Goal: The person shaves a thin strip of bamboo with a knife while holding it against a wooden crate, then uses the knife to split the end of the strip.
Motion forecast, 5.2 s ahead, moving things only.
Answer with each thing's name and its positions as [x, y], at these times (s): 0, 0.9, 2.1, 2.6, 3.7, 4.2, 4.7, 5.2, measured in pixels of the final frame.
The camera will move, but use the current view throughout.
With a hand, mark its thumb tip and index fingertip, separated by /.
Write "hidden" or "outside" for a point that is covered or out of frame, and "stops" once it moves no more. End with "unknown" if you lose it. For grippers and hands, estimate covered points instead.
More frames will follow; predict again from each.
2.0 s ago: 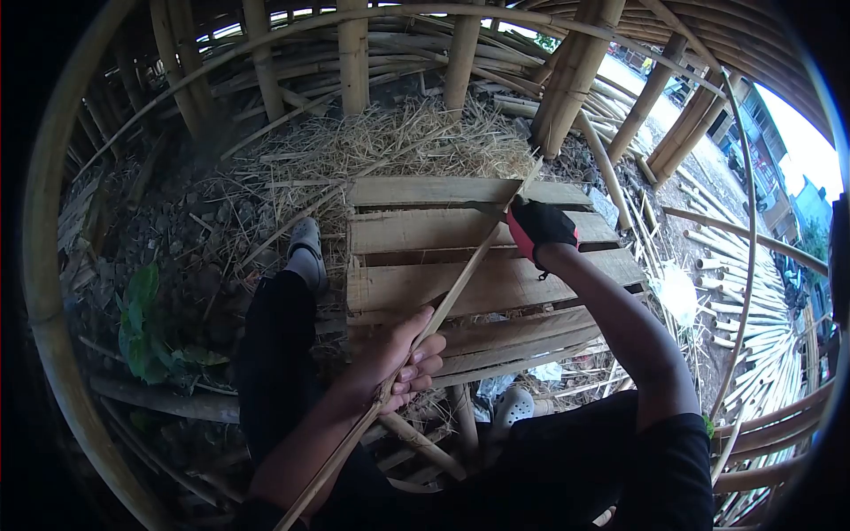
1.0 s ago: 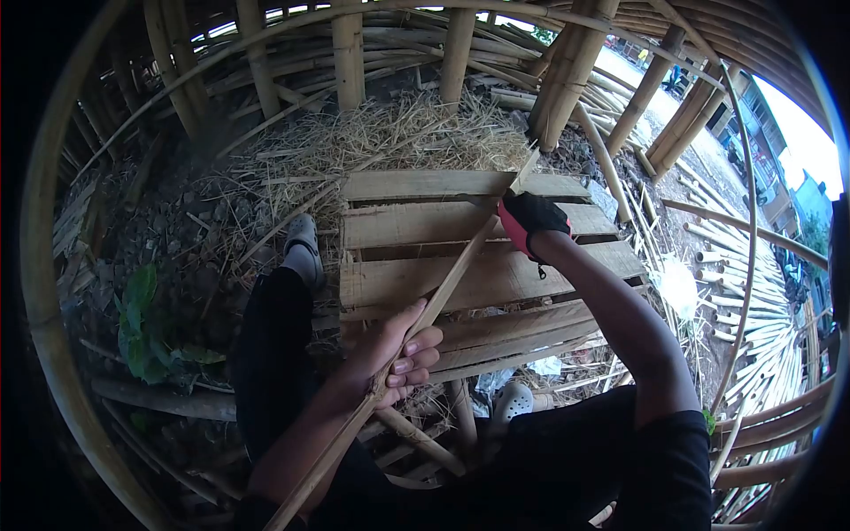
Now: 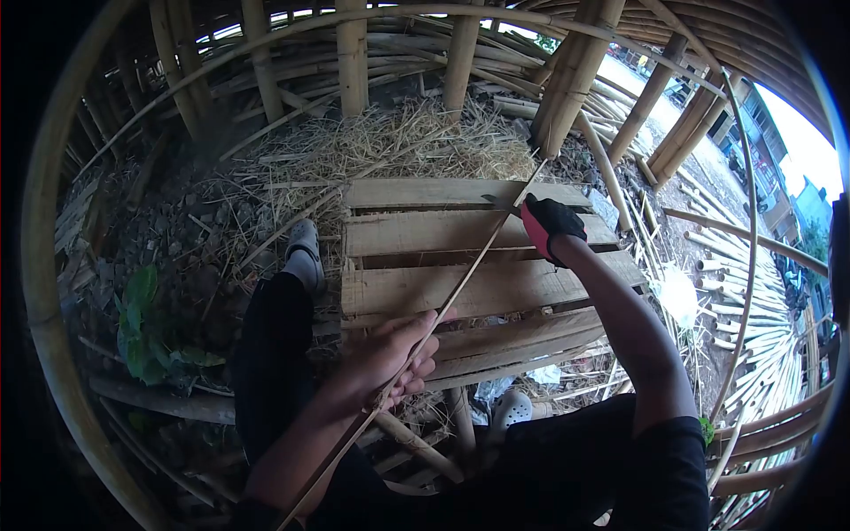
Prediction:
small steel knife: [505, 204] [499, 207] [488, 215] [485, 220] [463, 244] [461, 246] [478, 228] [481, 221]
left hand: [429, 308]/[449, 316] [436, 316]/[446, 341] [426, 311]/[447, 317] [428, 312]/[449, 318] [434, 312]/[431, 334] [433, 312]/[430, 334] [428, 308]/[430, 331] [428, 307]/[436, 329]
right hand: [528, 194]/[535, 214] [526, 196]/[531, 221] [515, 201]/[522, 226] [511, 207]/[519, 233] [499, 219]/[511, 251] [500, 224]/[509, 255] [505, 211]/[515, 238] [508, 202]/[517, 232]

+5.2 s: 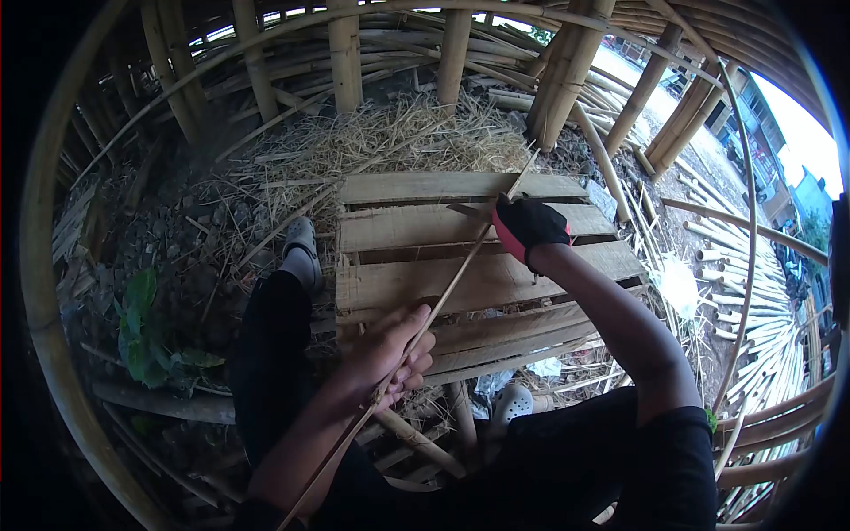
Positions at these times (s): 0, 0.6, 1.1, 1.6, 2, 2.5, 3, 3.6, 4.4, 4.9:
small steel knife: [475, 214] [497, 205] [487, 208] [476, 218] [486, 210] [476, 218] [473, 221] [472, 225] [436, 265] [432, 276]
left hand: [422, 301]/[430, 323] [440, 312]/[442, 334] [432, 308]/[438, 331] [426, 306]/[450, 314] [430, 304]/[448, 311] [428, 305]/[452, 312] [427, 303]/[450, 314] [425, 303]/[449, 317] [425, 306]/[428, 327] [411, 302]/[445, 305]
right hand: [502, 193]/[513, 224] [519, 187]/[527, 214] [510, 190]/[520, 216] [508, 200]/[516, 226] [508, 195]/[518, 219] [502, 203]/[513, 231] [496, 201]/[510, 231] [495, 208]/[510, 242] [463, 241]/[476, 252] [453, 264]/[442, 231]

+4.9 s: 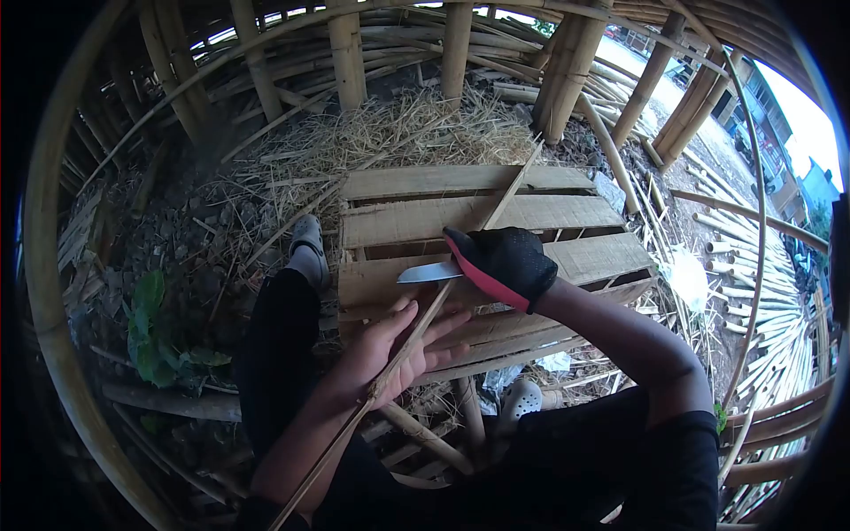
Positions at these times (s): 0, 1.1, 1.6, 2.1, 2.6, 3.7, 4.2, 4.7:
long thin bamboo strip: [429, 317] [447, 315] [447, 316] [455, 316] [453, 316] [446, 316] stops
small steel knife: [436, 271] [486, 208] [462, 228] [470, 225] [483, 215] [487, 207] [462, 238] [474, 224]
left hand: [413, 297]/[448, 300] [443, 328]/[458, 321] [440, 318]/[452, 320] [447, 321]/[461, 324] [451, 332]/[460, 315] [441, 320]/[452, 324] stops
right hand: [456, 258]/[445, 226] [509, 185]/[525, 217] [494, 199]/[511, 233] [495, 198]/[514, 230] [508, 194]/[526, 223] [508, 187]/[524, 222] [491, 211]/[511, 243] [499, 204]/[518, 241]

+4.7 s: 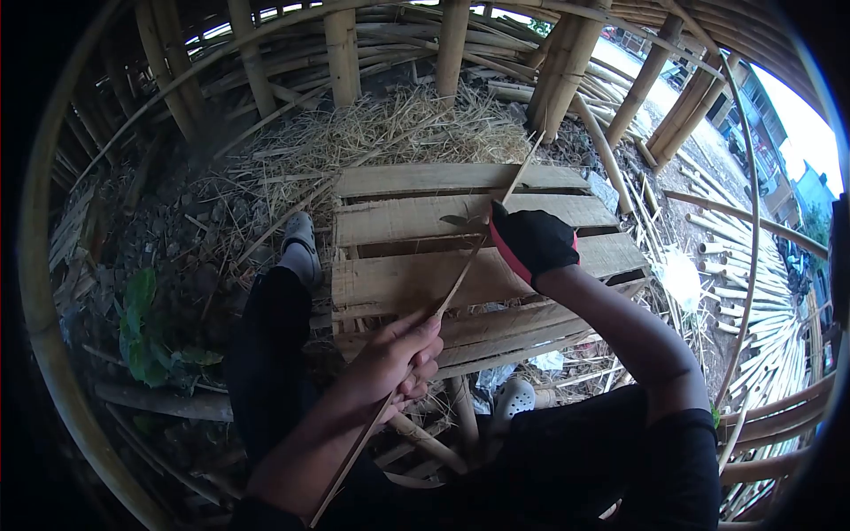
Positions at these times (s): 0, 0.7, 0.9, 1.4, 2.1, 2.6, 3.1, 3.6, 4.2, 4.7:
small steel knife: [469, 223] [442, 266] [458, 241] [443, 261] [420, 301] [462, 247] [509, 154] [501, 194] [524, 202] [546, 237]
left hand: [437, 316]/[446, 322] [425, 330]/[445, 324] [423, 328]/[443, 322] [424, 326]/[444, 316] [423, 323]/[443, 311] [424, 324]/[446, 308] [416, 324]/[440, 309] [417, 329]/[440, 313] [414, 326]/[436, 316] [412, 322]/[417, 347]
right hand: [495, 203]/[513, 240] [474, 236]/[494, 262] [485, 218]/[505, 247] [467, 253]/[480, 272] [446, 271]/[464, 306] [480, 214]/[515, 219] [537, 145]/[527, 151] [512, 173]/[527, 165] [536, 158]/[538, 157] [554, 193]/[567, 194]

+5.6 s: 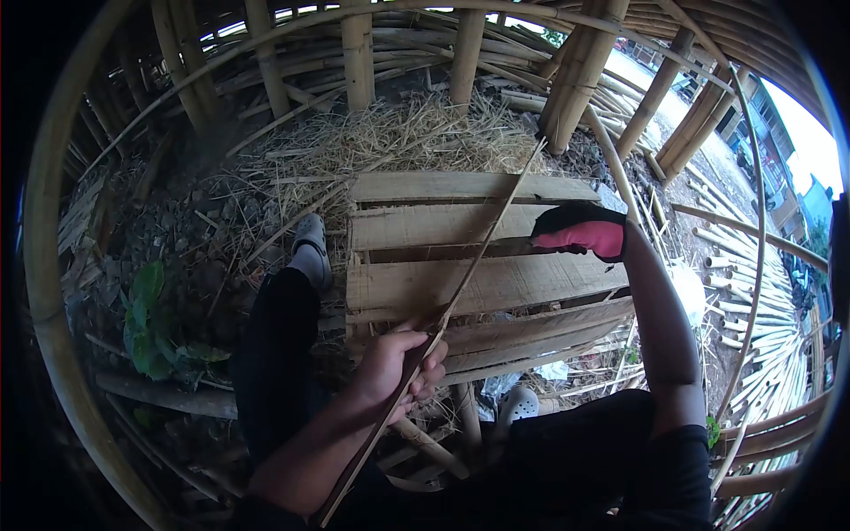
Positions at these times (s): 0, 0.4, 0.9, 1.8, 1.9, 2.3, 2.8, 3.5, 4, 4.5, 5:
small steel knife: [525, 244] [543, 199] [503, 187] [483, 236] [478, 235] [452, 264] [499, 191] [503, 192] [490, 191] [485, 198] [478, 199]
left hand: [423, 330]/[449, 321] [434, 336]/[456, 312] [430, 336]/[453, 310] [419, 335]/[448, 313] [417, 332]/[449, 314] [433, 321]/[466, 309] [452, 346]/[450, 295] [439, 315]/[450, 309] [431, 305]/[443, 320] [429, 311]/[441, 329] [424, 310]/[453, 309]
right hand: [537, 235]/[542, 245] [545, 183]/[549, 181] [524, 193]/[528, 187] [504, 240]/[494, 230] [496, 241]/[490, 230] [475, 267]/[465, 258] [517, 172]/[531, 203] [520, 180]/[536, 205] [509, 181]/[522, 205] [508, 185]/[521, 211] [501, 177]/[516, 204]

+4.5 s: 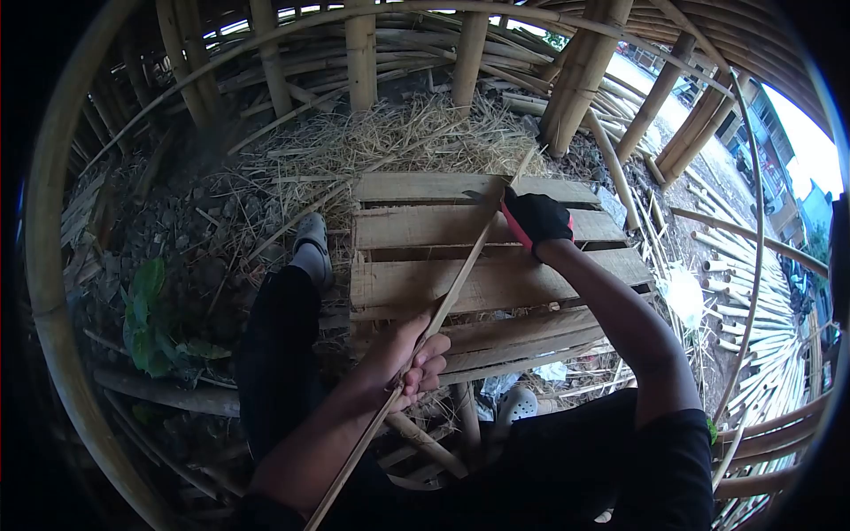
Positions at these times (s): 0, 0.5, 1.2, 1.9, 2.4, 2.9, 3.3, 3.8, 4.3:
left hand: [433, 309]/[444, 327] [427, 308]/[456, 308] [424, 300]/[411, 349] [429, 308]/[457, 299] [423, 307]/[459, 302] [424, 311]/[458, 324] [429, 311]/[460, 306] stops
right hand: [510, 187]/[522, 212] [503, 179]/[517, 206] [497, 189]/[510, 217] [508, 184]/[515, 216] [501, 190]/[515, 218] [492, 198]/[510, 220] [497, 190]/[508, 220] [494, 195]/[509, 224] [508, 180]/[519, 205]

